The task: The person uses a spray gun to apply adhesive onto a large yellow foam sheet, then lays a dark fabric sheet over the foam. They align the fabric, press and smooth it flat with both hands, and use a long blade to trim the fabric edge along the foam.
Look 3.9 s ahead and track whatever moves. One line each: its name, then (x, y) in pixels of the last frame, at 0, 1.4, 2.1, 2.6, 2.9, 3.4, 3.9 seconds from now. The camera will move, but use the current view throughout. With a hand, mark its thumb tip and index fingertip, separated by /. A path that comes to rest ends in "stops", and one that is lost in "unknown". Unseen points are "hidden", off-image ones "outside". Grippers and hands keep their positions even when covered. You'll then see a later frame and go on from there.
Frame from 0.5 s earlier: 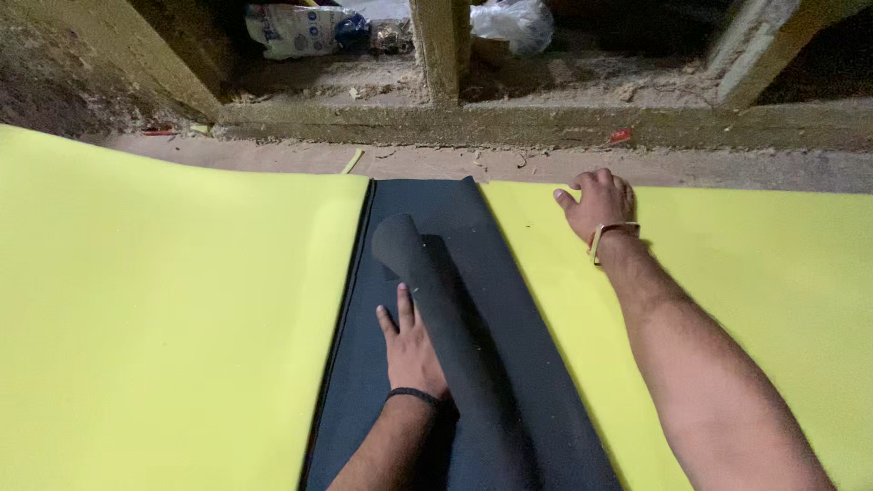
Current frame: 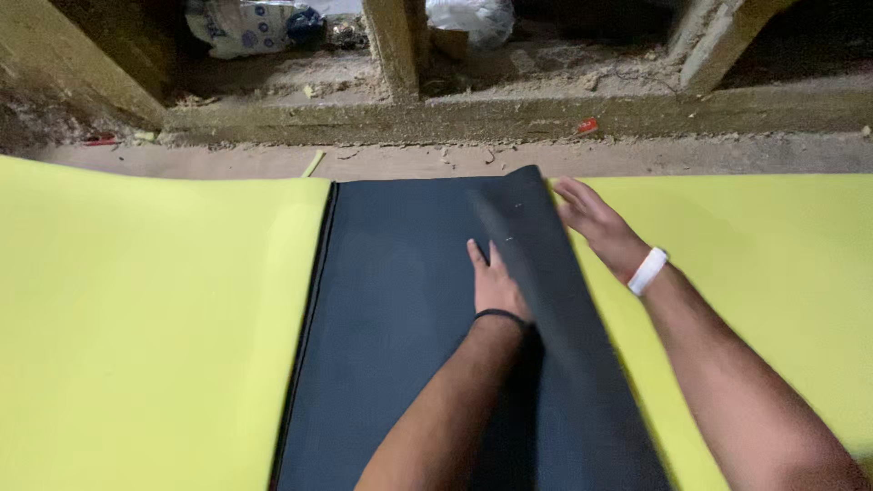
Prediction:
dark fabric sheet: (471, 368) (457, 420) stops
long metal blade: hidden hidden outside outside outside (757, 479) (654, 241)
left hand: (545, 285)/(530, 234) (531, 286)/(512, 240) outside outside outside (534, 361)/(491, 314) (639, 299)/(623, 253)
right hand: (565, 207)/(565, 183) (648, 309)/(671, 281) outside outside outside outside (666, 295)/(673, 271)

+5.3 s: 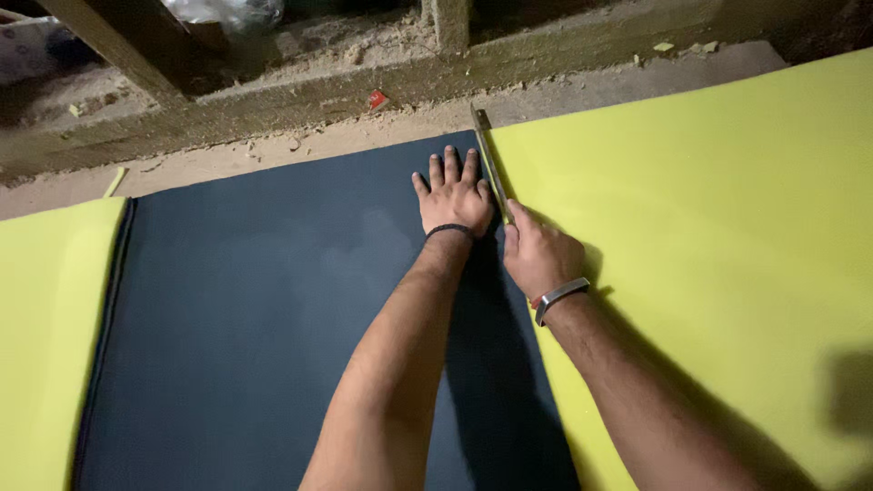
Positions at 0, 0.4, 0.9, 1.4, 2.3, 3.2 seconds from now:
long metal blade: (495, 177) (498, 189) (516, 249) (533, 312) outside outside
left hand: (483, 182)/(469, 148) (484, 181)/(472, 147) (489, 177)/(476, 144) (533, 445)/(506, 373) outside outside
right hand: (509, 231)/(512, 204) (513, 248)/(515, 219) (535, 314)/(538, 283) (550, 389)/(553, 354) outside outside

